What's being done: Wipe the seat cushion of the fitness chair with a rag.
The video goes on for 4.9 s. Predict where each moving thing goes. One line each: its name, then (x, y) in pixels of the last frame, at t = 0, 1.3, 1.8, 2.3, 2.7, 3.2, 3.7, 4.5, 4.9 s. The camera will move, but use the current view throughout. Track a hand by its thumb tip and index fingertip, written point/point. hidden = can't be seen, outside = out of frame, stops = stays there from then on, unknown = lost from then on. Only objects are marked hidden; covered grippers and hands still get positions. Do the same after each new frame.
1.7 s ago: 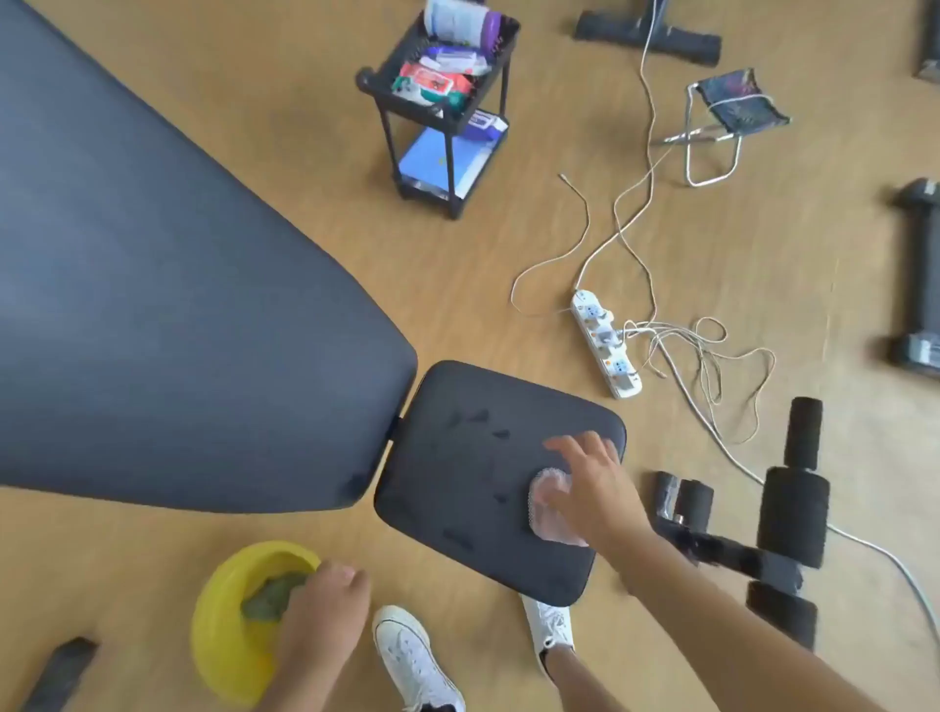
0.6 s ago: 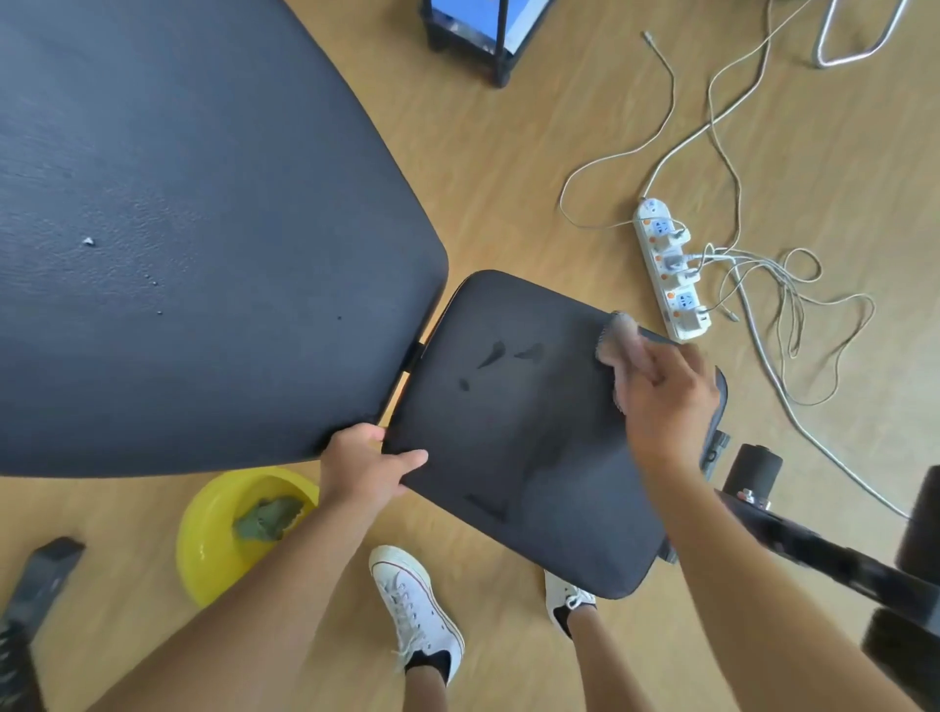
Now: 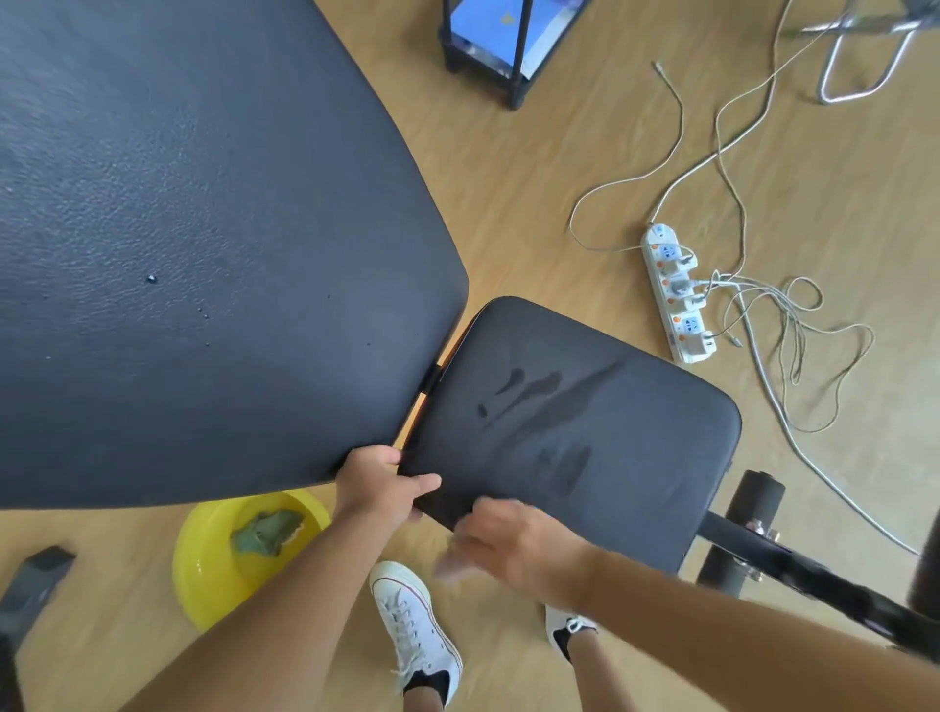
pink rag: (455, 562) (411, 534) (544, 436) (707, 381) (729, 412) (657, 367) (673, 373) (634, 620) (410, 479)
left hand: (449, 480)/(408, 456) (381, 433)/(419, 462) (382, 438)/(408, 465) (422, 472)/(412, 472) (457, 471)/(422, 479) (453, 468)/(402, 491) (450, 466)/(396, 477) (456, 464)/(398, 476) (409, 411)/(407, 466)
right hand: (464, 535)/(458, 550) (418, 505)/(424, 514) (550, 439)/(550, 440) (717, 380)/(710, 395) (731, 414)/(719, 430) (648, 368)/(676, 375) (665, 364)/(694, 385) (648, 593)/(629, 652) (401, 458)/(377, 482)

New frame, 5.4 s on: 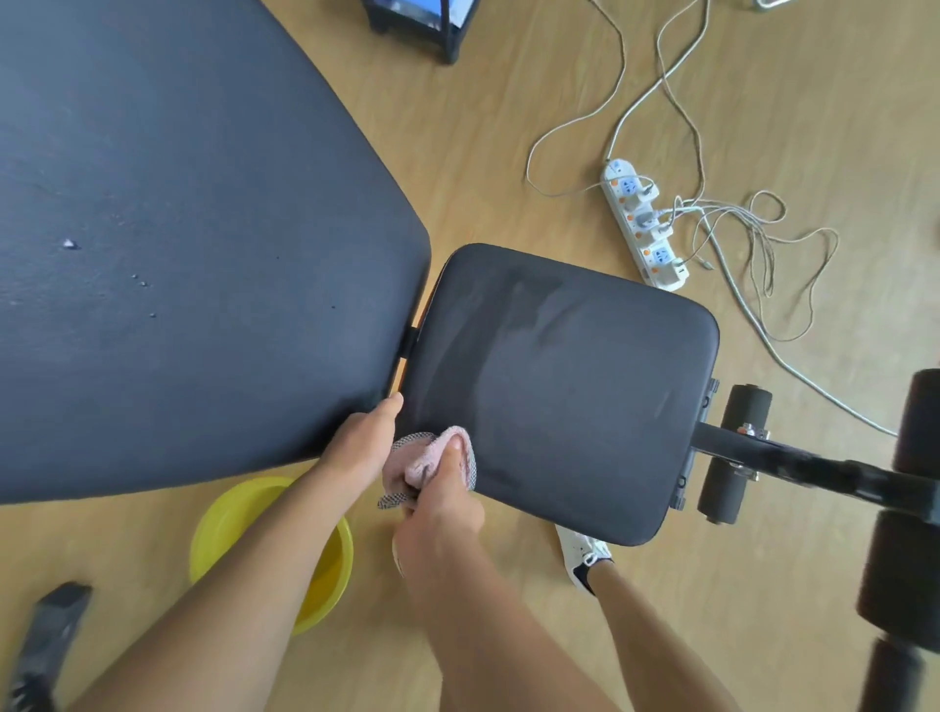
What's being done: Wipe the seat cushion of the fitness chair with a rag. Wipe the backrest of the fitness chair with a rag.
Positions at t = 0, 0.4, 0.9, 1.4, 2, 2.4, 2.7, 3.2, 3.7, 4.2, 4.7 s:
pink rag: (426, 464) (637, 566) outside outside outside outside outside outside outside outside outside
left hand: (402, 389)/(401, 428) (412, 478)/(397, 467) outside outside outside outside outside outside outside outside outside
right hand: (452, 435)/(437, 478) (645, 532)/(638, 573) outside outside outside outside outside outside outside outside outside

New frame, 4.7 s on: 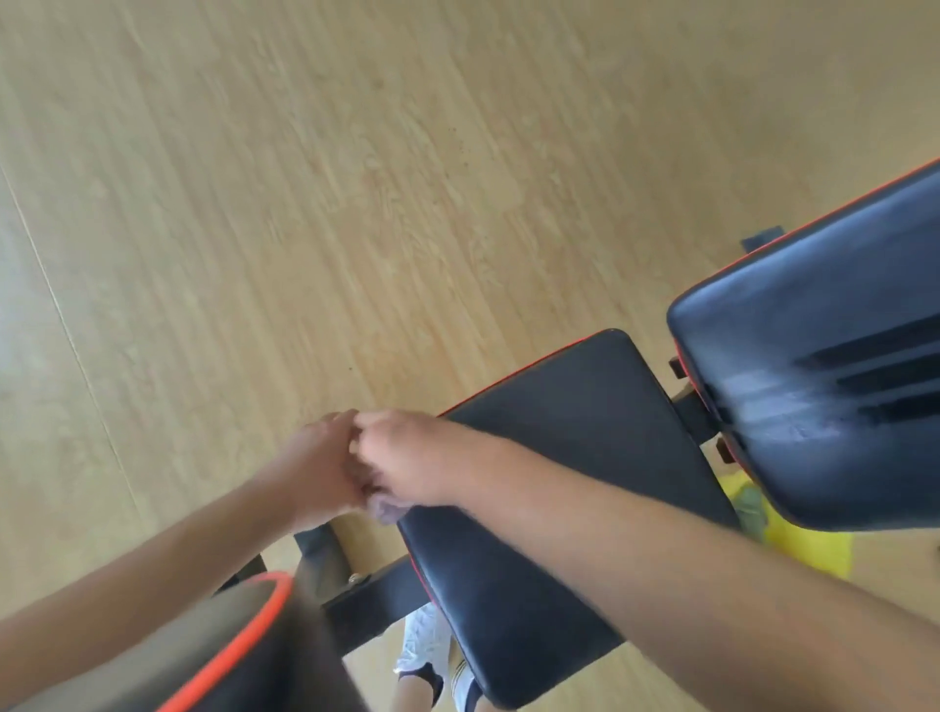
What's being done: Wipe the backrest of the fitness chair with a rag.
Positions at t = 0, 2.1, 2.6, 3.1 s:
pink rag: (386, 506) hidden hidden (537, 683)
left hand: (387, 507)/(378, 442) (420, 488)/(385, 466) (425, 488)/(404, 465) (417, 486)/(394, 469)

